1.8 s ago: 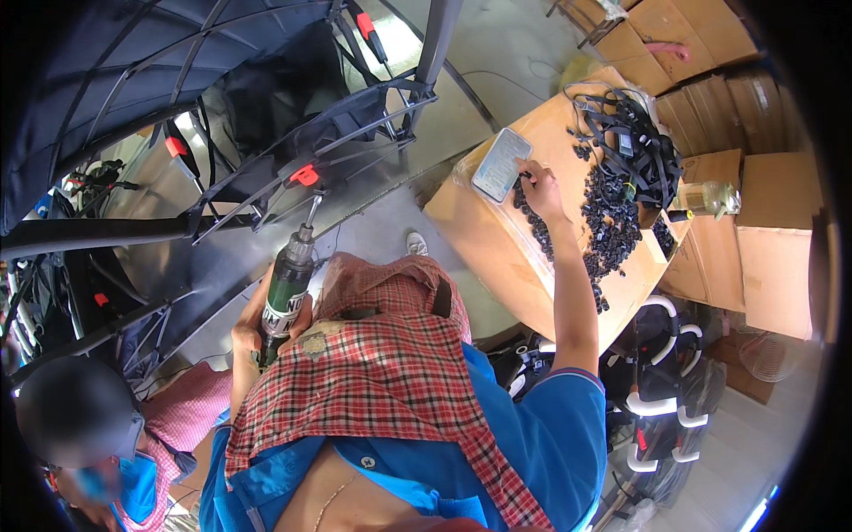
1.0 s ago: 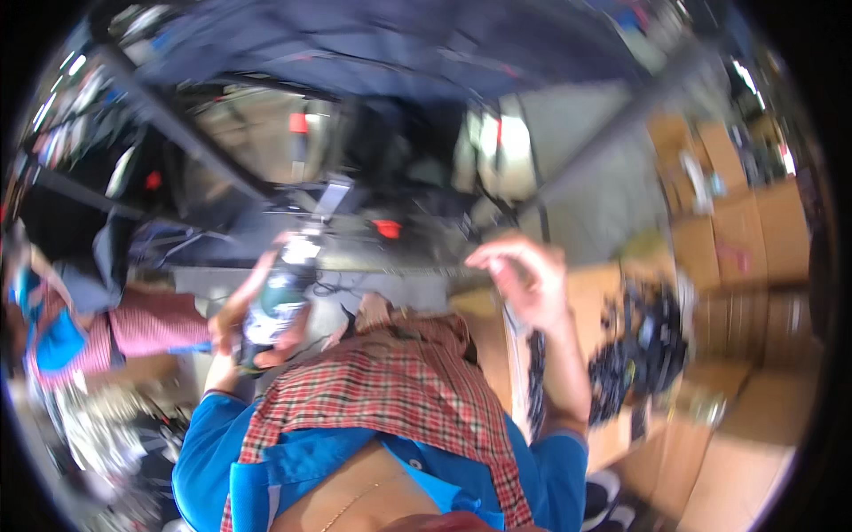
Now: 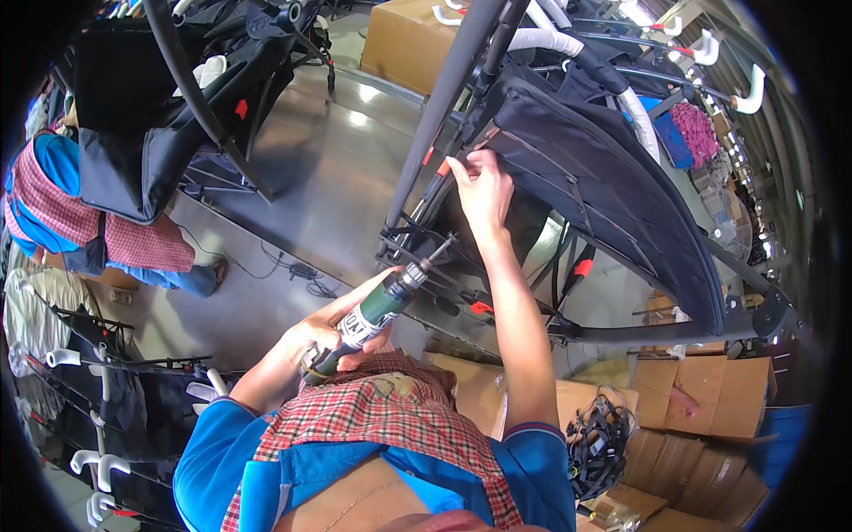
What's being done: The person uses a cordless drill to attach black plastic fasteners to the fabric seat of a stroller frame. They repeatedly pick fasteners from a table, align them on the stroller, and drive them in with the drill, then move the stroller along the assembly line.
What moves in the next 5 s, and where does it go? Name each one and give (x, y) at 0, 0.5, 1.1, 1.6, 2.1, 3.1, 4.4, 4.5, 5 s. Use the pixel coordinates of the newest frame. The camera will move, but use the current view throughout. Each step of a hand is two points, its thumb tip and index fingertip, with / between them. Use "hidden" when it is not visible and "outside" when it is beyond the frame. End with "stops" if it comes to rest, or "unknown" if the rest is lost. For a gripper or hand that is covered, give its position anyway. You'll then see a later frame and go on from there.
green electric drill: (369, 319) (404, 263) (433, 239) (435, 232) (440, 228) (445, 228) (450, 224) (437, 248) (506, 424)
black stroller with fabric seat: (566, 186) (570, 186) (571, 185) (571, 182) (578, 173) (575, 171) (570, 194) stops
small black plastic fastener: (453, 237) (469, 170) (477, 140) (475, 139) (478, 128) hidden hidden hidden hidden
left hand: (335, 345)/(398, 271) (414, 282)/(427, 212) (463, 252)/(434, 193) (466, 251)/(438, 190) (468, 251)/(442, 183) (470, 253)/(446, 183) (462, 241)/(454, 186) (443, 266)/(451, 205) (506, 442)/(520, 417)
right hand: (449, 156)/(467, 158) (458, 154)/(462, 162) (473, 158)/(470, 157) (477, 157)/(473, 155) (478, 154)/(475, 164) (478, 156)/(477, 160) (488, 165)/(492, 163) (458, 213)/(465, 212) (545, 451)/(550, 450)

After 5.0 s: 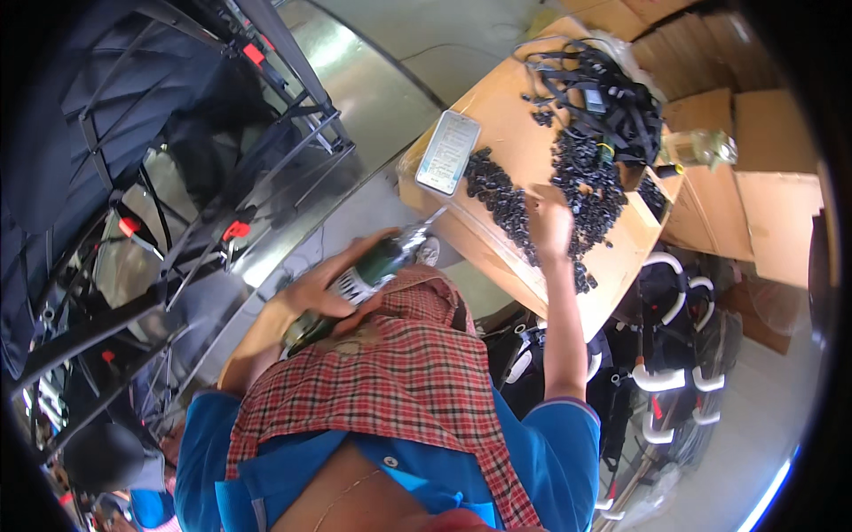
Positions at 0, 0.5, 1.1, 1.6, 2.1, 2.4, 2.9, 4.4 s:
green electric drill: (357, 282) (431, 264) (430, 250) (433, 252) (427, 254) (423, 256) (427, 254) (352, 273)
small black plastic fastener: hidden (554, 195) (507, 205) (509, 215) (509, 200) (505, 201) (508, 190) (416, 156)
left hand: (350, 314)/(395, 237) (447, 283)/(453, 234) (445, 271)/(458, 219) (450, 273)/(459, 223) (442, 277)/(456, 221) (439, 277)/(453, 221) (442, 274)/(452, 215) (350, 314)/(379, 211)
right hand: (524, 197)/(528, 190) (556, 194)/(557, 197) (509, 204)/(506, 200) (510, 212)/(505, 210) (573, 179)/(575, 172) (578, 185)/(579, 181) (539, 190)/(540, 175) (458, 118)/(455, 96)

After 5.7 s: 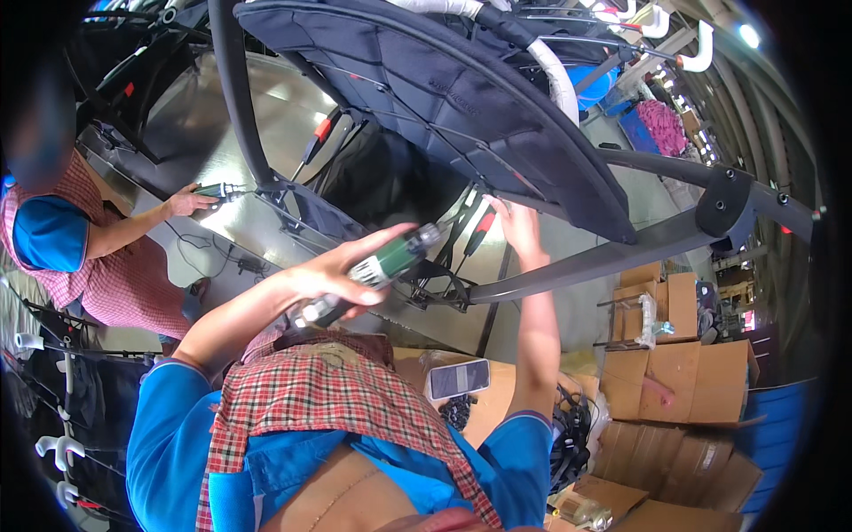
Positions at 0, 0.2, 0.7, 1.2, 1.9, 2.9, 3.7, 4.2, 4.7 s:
green electric drill: (373, 271) (422, 255) (434, 252) (434, 253) (435, 253) (437, 252) (448, 245) (319, 283) (241, 181)
black stroller with fabric seat: (446, 140) (452, 134) (448, 135) (452, 133) (450, 132) (449, 127) (429, 113) (311, 107) (311, 107)
small black plastic fastener: (469, 209) (492, 200) (488, 200) hidden hidden hidden hidden hidden hidden
left hand: (377, 305)/(408, 227) (440, 286)/(446, 216) (456, 280)/(451, 215) (456, 278)/(449, 215) (454, 280)/(448, 214) (453, 281)/(447, 216) (456, 264)/(458, 217) (317, 295)/(376, 224) (262, 141)/(263, 119)
right hand: (489, 202)/(498, 190) (487, 197)/(498, 188) (482, 205)/(495, 187) (491, 207)/(498, 189) (494, 197)/(497, 187) (492, 202)/(493, 196) (500, 202)/(507, 194) (494, 190)/(504, 187) (513, 195)/(521, 185)

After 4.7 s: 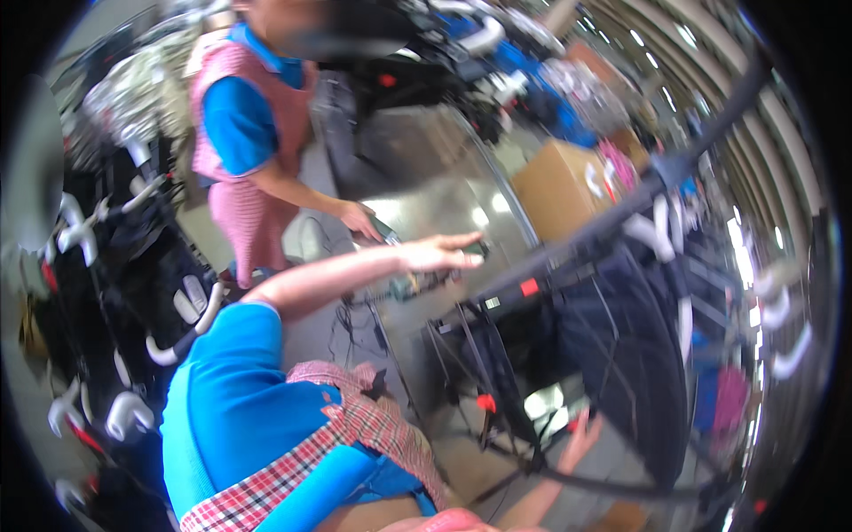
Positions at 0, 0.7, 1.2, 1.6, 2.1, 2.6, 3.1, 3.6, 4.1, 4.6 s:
green electric drill: (433, 270) (472, 280) (413, 273) (330, 359) (382, 476) (380, 518) (375, 518) (375, 510) (375, 506) (405, 516)
black stroller with fabric seat: (599, 352) (594, 348) (539, 379) (505, 403) stops
left hand: (477, 263)/(479, 236) (523, 286)/(503, 296) (477, 286)/(466, 291) (363, 378)/(350, 374) (381, 501)/(403, 480) outside/(400, 521) outside/(395, 522) (368, 526)/(402, 513) (370, 524)/(396, 510) outside/(451, 510)
right hand: (587, 412)/(597, 407) (579, 414)/(569, 412) (555, 457)/(550, 449) outside outside outside outside outside (426, 528)/(443, 510) outside

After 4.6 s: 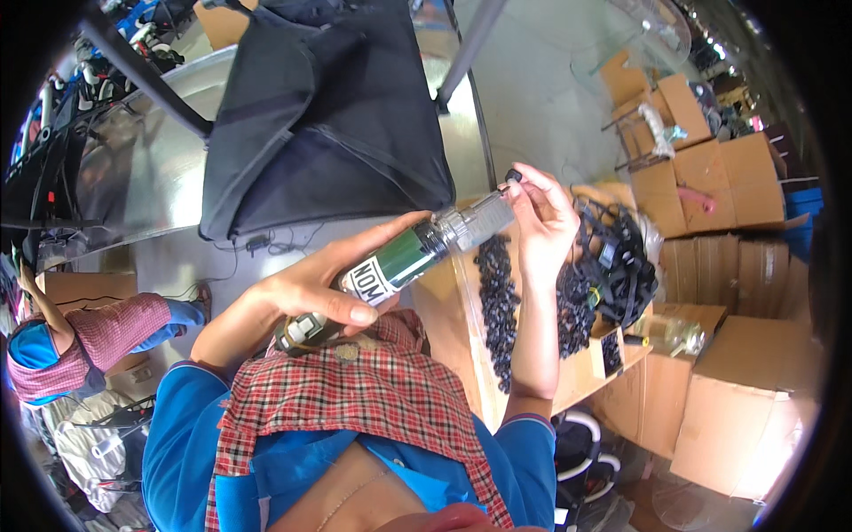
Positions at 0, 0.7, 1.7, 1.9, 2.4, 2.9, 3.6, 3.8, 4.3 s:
green electric drill: (373, 279) (145, 219) (102, 170) (99, 146) (111, 89) (93, 98) (249, 251) (258, 284) (230, 265)
black stroller with fabric seat: (333, 100) (333, 100) hidden hidden hidden hidden (315, 43) (273, 62) (105, 131)
small black plastic fastener: (513, 177) (212, 74) (122, 57) (116, 28) hidden hidden hidden hidden hidden
left hand: (376, 325)/(419, 216) (121, 271)/(198, 147) (80, 218)/(134, 109) (78, 185)/(132, 78) (85, 130)/(147, 24) (70, 113)/(131, 27) (240, 213)/(252, 226) (250, 249)/(265, 259) (224, 237)/(232, 233)
right hand: (511, 187)/(518, 165) (216, 115)/(201, 76) unknown

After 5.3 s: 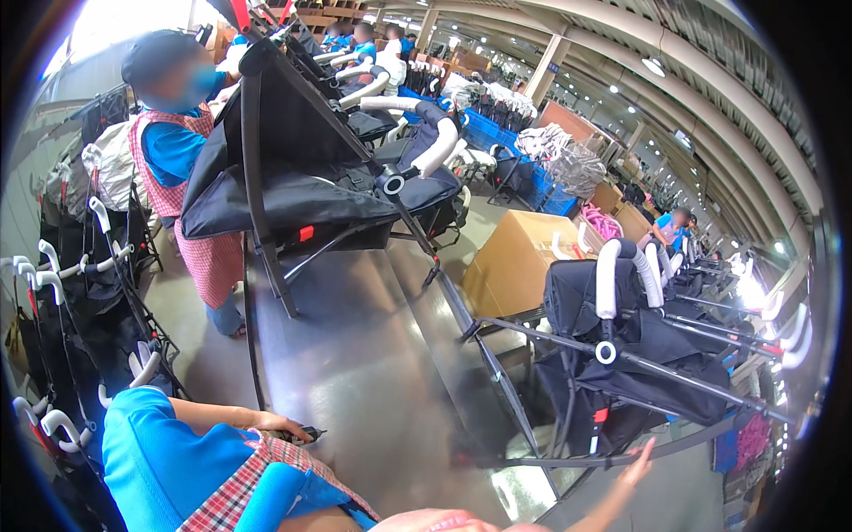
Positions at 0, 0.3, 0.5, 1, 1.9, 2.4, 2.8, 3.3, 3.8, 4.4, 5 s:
green electric drill: (293, 434) (297, 434) (278, 429) (282, 369) (340, 390) (277, 373) (199, 441) outside outside stops
black stroller with fabric seat: (632, 366) (624, 382) (566, 417) (330, 489) (459, 491) (337, 523) outside stops
left hand: (312, 440)/(311, 446) (318, 442)/(310, 448) (303, 436)/(301, 441) (312, 374)/(342, 355) (391, 394)/(374, 404) (337, 400)/(359, 397) (236, 460)/(242, 461) outside outside outside outside
right hand: (654, 439)/(641, 450) (612, 473)/(592, 495) (538, 477)/(523, 497) (366, 513)/(404, 529) outside outside outside outside outside outside outside

